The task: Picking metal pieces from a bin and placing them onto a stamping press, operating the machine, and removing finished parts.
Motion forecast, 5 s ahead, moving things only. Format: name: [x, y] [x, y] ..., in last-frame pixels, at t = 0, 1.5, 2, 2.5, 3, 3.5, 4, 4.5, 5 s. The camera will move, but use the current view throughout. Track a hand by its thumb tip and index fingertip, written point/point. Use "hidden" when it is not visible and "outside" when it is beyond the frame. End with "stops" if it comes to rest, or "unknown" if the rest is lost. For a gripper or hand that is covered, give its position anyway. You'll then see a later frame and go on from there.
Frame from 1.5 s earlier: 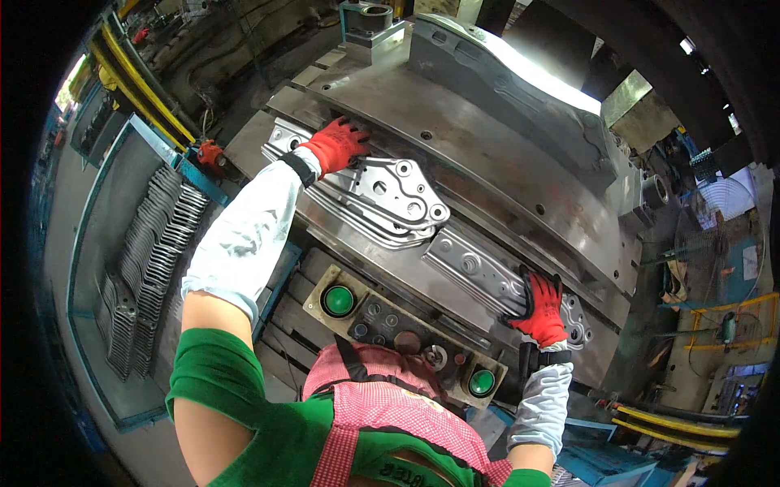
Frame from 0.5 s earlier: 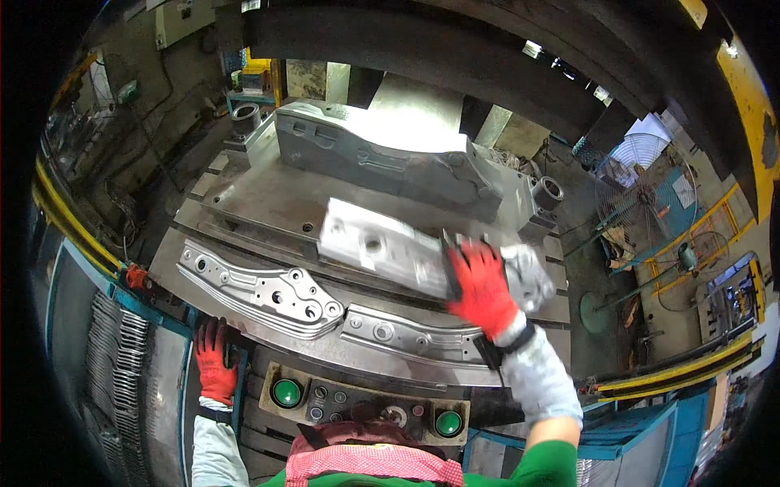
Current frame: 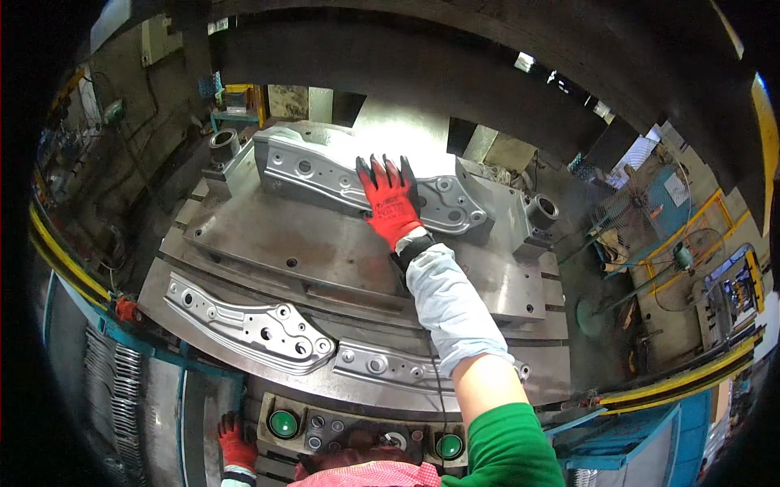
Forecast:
stamped silver metal bracket: [372, 189] [376, 185] [376, 185] [376, 185] [376, 185] [365, 187] [243, 285] [250, 320] [244, 321]
stamped silver metal bracket: [427, 370] [427, 370] [427, 370] [427, 370] [427, 370] [427, 370] [427, 370] [436, 368] [389, 191]
left hand: [253, 434]/[236, 416] [292, 421]/[256, 388] [291, 420]/[257, 386] [288, 419]/[253, 386] [234, 369]/[200, 341] [383, 174]/[384, 170] [230, 271]/[246, 260] [237, 321]/[235, 288] [217, 377]/[201, 348]
right hand: [363, 217]/[361, 162] [449, 440]/[473, 424] [446, 440]/[470, 427] [444, 438]/[465, 426] [492, 404]/[530, 369] [435, 394]/[431, 347] [442, 394]/[439, 346] [452, 396]/[445, 348] [387, 220]/[389, 165]

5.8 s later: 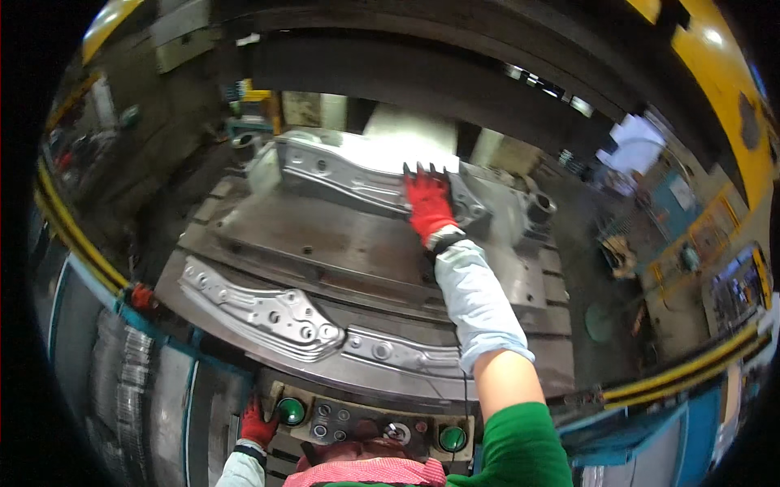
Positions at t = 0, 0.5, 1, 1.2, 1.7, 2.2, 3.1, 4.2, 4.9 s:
stamped silver metal bracket: [384, 183] [392, 190] [392, 190] [392, 190] [392, 190] [392, 190] [392, 190] [263, 301] [268, 305]
stamped silver metal bracket: [430, 359] [430, 359] [430, 359] [430, 359] [430, 359] [430, 359] [430, 359] [430, 359] [427, 221]
left hand: [281, 420]/[253, 393] [297, 410]/[267, 390] [296, 414]/[264, 387] [301, 411]/[270, 383] [295, 413]/[263, 384] [296, 412]/[263, 381] [333, 270]/[332, 224] [250, 289]/[265, 271] [231, 326]/[217, 294]
right hand: [409, 211]/[407, 164] [450, 332]/[486, 295] [454, 440]/[479, 430] [457, 436]/[473, 427] [448, 440]/[473, 428] [448, 439]/[473, 427] [450, 385]/[455, 338] [445, 383]/[441, 337] [432, 260]/[440, 208]

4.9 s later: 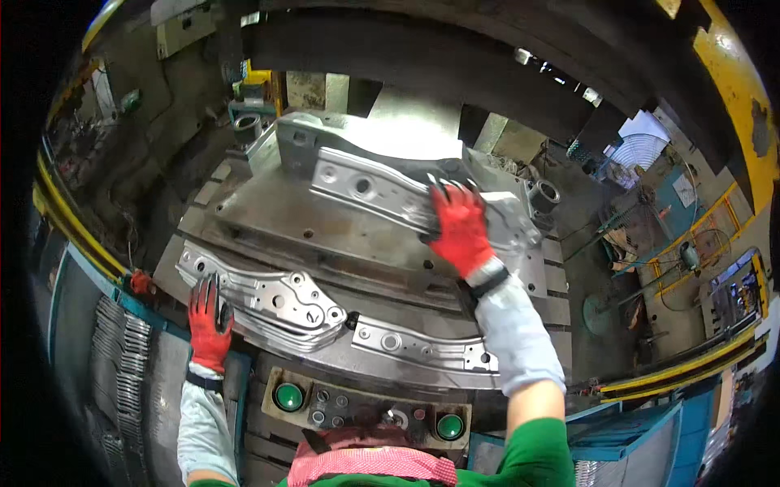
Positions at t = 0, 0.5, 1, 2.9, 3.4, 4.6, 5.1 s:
stamped silver metal bracket: [423, 206] [384, 172] [385, 173] [385, 173] [385, 173] [250, 288] [250, 288]
stamped silver metal bracket: [439, 352] [439, 352] [439, 352] [439, 352] [439, 352] [439, 352] [431, 377]
left hand: [225, 316]/[210, 285] [227, 392]/[212, 372] [284, 403]/[259, 383] [280, 395]/[256, 372] [343, 234]/[344, 185] [240, 283]/[250, 256] [382, 371]/[404, 384]
right hand: [427, 245]/[436, 192] [385, 188]/[374, 144] [426, 297]/[455, 256] [455, 420]/[478, 410] [443, 377]/[444, 331] [440, 374]/[441, 327] [433, 403]/[442, 359]

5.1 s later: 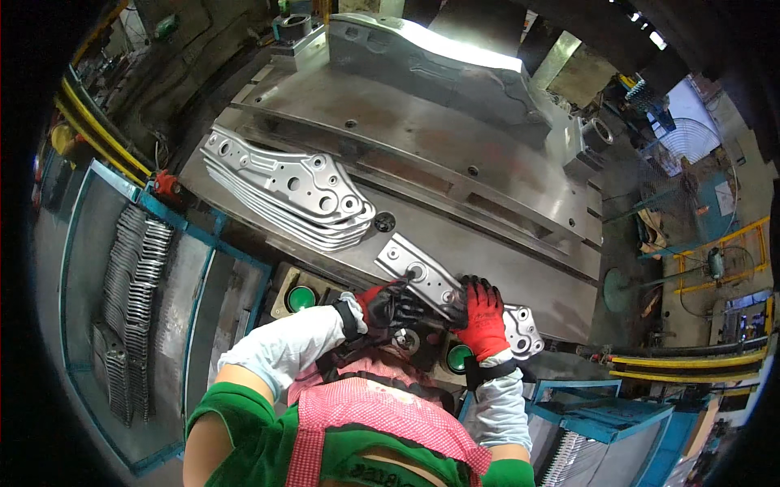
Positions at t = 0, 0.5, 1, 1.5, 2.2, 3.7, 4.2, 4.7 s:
stamped silver metal bracket: [457, 298] [463, 313] [476, 96] [439, 81] [448, 77] stops
left hand: [408, 282]/[427, 301] [424, 304]/[435, 301] [271, 209]/[278, 179] [226, 292]/[216, 286] [304, 298]/[285, 282] [304, 300]/[284, 273] [246, 255]/[224, 239] [449, 76]/[461, 48]
right hand: [452, 328]/[472, 281] [461, 353]/[488, 303] [470, 120]/[468, 73] [432, 107]/[431, 53] [503, 292]/[550, 280] [455, 359]/[478, 353] [522, 342]/[554, 344] [459, 311]/[493, 286]

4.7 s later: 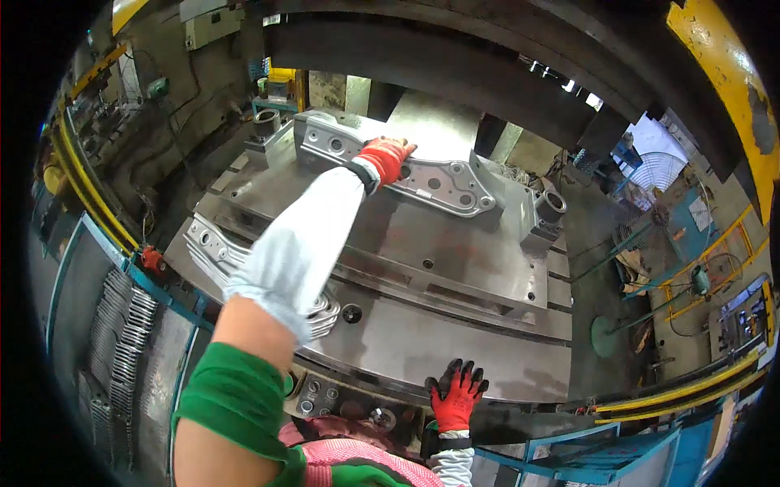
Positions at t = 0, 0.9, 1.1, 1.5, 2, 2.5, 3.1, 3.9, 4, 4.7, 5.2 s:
stamped silver metal bracket: [399, 169] [262, 264] hidden hidden hidden hidden hidden hidden hidden hidden hidden
stack of stamped metal brackets: [244, 279] [244, 279] [231, 281] [244, 282] [239, 291] [224, 320] [224, 324] [219, 364] [217, 368] [162, 381] [110, 396]
left hand: [400, 173]/[411, 142] [249, 252]/[260, 237] [264, 266]/[253, 232] [271, 271]/[230, 284] [277, 326]/[285, 331] [228, 358]/[244, 348] [221, 374]/[238, 375] [243, 396]/[235, 376] [241, 399]/[232, 376] [195, 440]/[174, 406] [132, 434]/[130, 416]
right hand: [429, 390]/[459, 364] [436, 367]/[453, 341] [347, 297]/[356, 273] [356, 275]/[354, 268] [325, 302]/[321, 307] [288, 362]/[293, 345] [275, 332]/[266, 336] [292, 341]/[287, 346] [290, 341]/[286, 347] [221, 360]/[221, 367] [159, 387]/[163, 391]

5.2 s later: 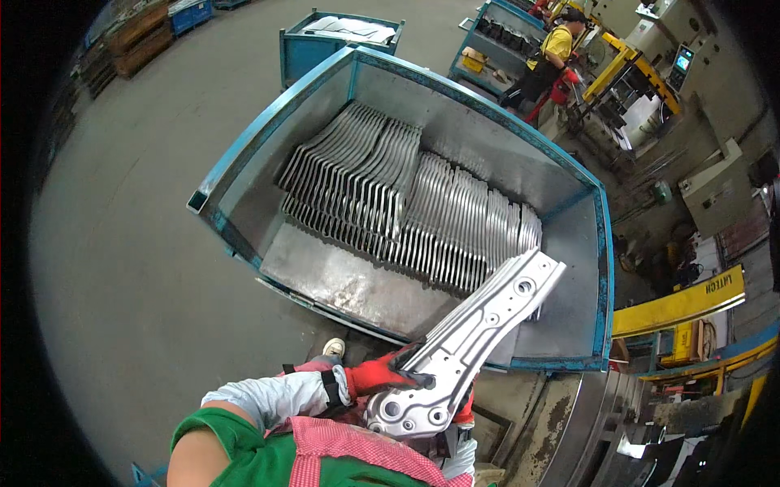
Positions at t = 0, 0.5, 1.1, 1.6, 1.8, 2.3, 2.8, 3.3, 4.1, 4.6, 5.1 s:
stack of stamped metal brackets: [463, 341] [444, 243] [427, 195] [426, 186] [426, 186] [426, 186] [426, 186] hidden hidden hidden hidden
left hand: [419, 386]/[425, 346] [422, 275]/[431, 275] [409, 232]/[394, 202] [421, 234]/[406, 203] [424, 226]/[408, 196] [307, 338]/[297, 312] [333, 296]/[326, 276] [400, 346]/[393, 333] [427, 418]/[427, 414] [391, 486]/[400, 482] outside
right hand: [463, 376]/[450, 364] [461, 264]/[445, 263] [433, 211]/[450, 204] [430, 247]/[444, 238] [429, 236]/[445, 231] [448, 369]/[474, 366] [408, 390]/[413, 394] outside [246, 422]/[238, 410] [223, 423]/[225, 412] [212, 463]/[214, 455]

